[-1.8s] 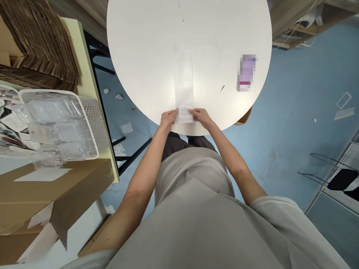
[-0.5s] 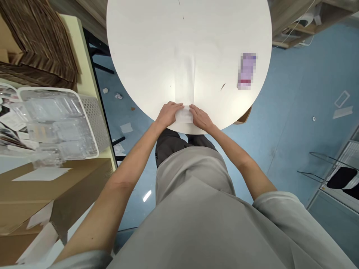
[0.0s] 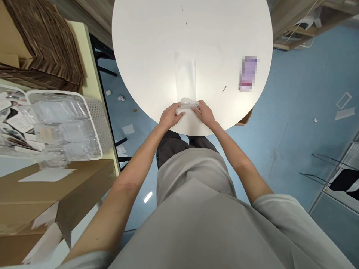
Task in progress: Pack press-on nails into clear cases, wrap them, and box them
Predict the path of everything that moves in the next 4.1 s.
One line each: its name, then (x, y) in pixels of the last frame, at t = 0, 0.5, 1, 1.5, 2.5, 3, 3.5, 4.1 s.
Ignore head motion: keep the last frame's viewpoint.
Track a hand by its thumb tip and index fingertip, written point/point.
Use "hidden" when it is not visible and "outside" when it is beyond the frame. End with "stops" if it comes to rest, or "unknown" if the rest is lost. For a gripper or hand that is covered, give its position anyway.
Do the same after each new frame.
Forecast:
left hand: (184, 113)/(182, 104) (184, 104)/(184, 105) (183, 99)/(178, 99) (187, 109)/(190, 97) (183, 97)/(181, 97) (187, 105)/(190, 96) (187, 103)/(189, 99) unknown
right hand: (191, 107)/(192, 106) (190, 101)/(192, 104) (189, 96)/(193, 95) (189, 108)/(185, 96) (194, 93)/(196, 97) (189, 104)/(186, 94) (192, 102)/(190, 99) (192, 91)/(193, 86)

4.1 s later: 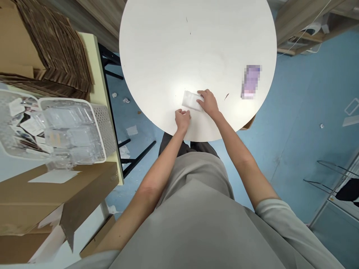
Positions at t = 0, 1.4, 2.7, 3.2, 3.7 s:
white foam wrap packet: (192, 100) (150, 66) (145, 65) stops
small brown cardboard mailer box: (20, 45) (20, 45) (32, 43) (32, 47) outside
right hand: (195, 97)/(196, 93) (154, 71)/(158, 71) (82, 85)/(89, 83) (55, 79)/(55, 74) (58, 78)/(46, 63)

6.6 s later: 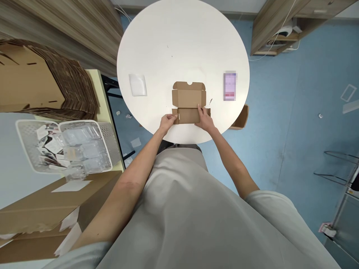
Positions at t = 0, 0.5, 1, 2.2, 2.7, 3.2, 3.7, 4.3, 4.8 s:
white foam wrap packet: (138, 84) (138, 84) (138, 84) (138, 84) (138, 84) (138, 84) (156, 103) (178, 125) (189, 118)
left hand: (176, 116)/(175, 116) (178, 119)/(178, 118) (177, 119)/(177, 117) (179, 120)/(179, 117) (168, 108)/(162, 103) (143, 90)/(130, 88) unknown
right hand: (196, 124)/(197, 104) (195, 125)/(196, 105) (203, 119)/(210, 107) (201, 120)/(199, 122) (202, 107)/(209, 108) (207, 115)/(211, 115) (207, 123)/(209, 124) (178, 128)/(183, 118) (193, 119)/(194, 116)

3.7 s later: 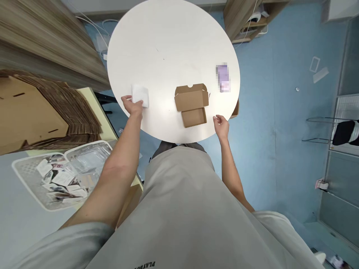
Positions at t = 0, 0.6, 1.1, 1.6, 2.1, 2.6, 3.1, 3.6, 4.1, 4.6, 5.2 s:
white foam wrap packet: (159, 107) (187, 124) (194, 116) (195, 117) (196, 118) (196, 118) hidden hidden hidden hidden hidden
small brown cardboard mailer box: (192, 105) (192, 105) (192, 105) (192, 105) (191, 105) (196, 113) (196, 123) (197, 127) (196, 130) (195, 129) (198, 135)
right hand: (214, 115)/(214, 116) (187, 126)/(188, 117) (197, 115)/(196, 113) unknown

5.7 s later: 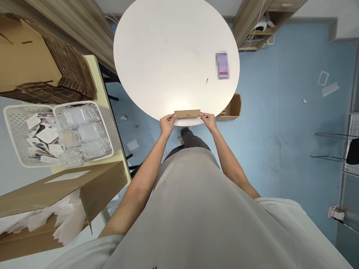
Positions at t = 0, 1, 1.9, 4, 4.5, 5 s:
small brown cardboard mailer box: (187, 114) (215, 127) (254, 106) (221, 111) (221, 111) hidden
right hand: (198, 112)/(198, 114) (227, 131)/(225, 129) (260, 109)/(258, 111) (227, 109)/(226, 110) (250, 109)/(247, 108) (246, 101)/(241, 100)

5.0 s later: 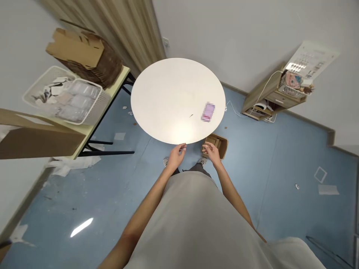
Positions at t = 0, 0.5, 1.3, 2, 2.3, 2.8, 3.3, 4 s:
clear plastic nail case: hidden hidden hidden hidden hidden (50, 87) (52, 104) (58, 112)
left hand: (184, 149)/(187, 145) (131, 146)/(134, 146) (70, 126)/(73, 126) (63, 103)/(54, 94) (68, 107)/(64, 98) (64, 94)/(46, 83) (54, 109)/(54, 94) (49, 112)/(62, 100)
right hand: (205, 145)/(204, 143) (152, 140)/(157, 140) (99, 113)/(106, 116) (79, 104)/(92, 108) (80, 106)/(92, 110) (78, 103)/(91, 108) (40, 101)/(69, 105) (45, 118)/(66, 109)

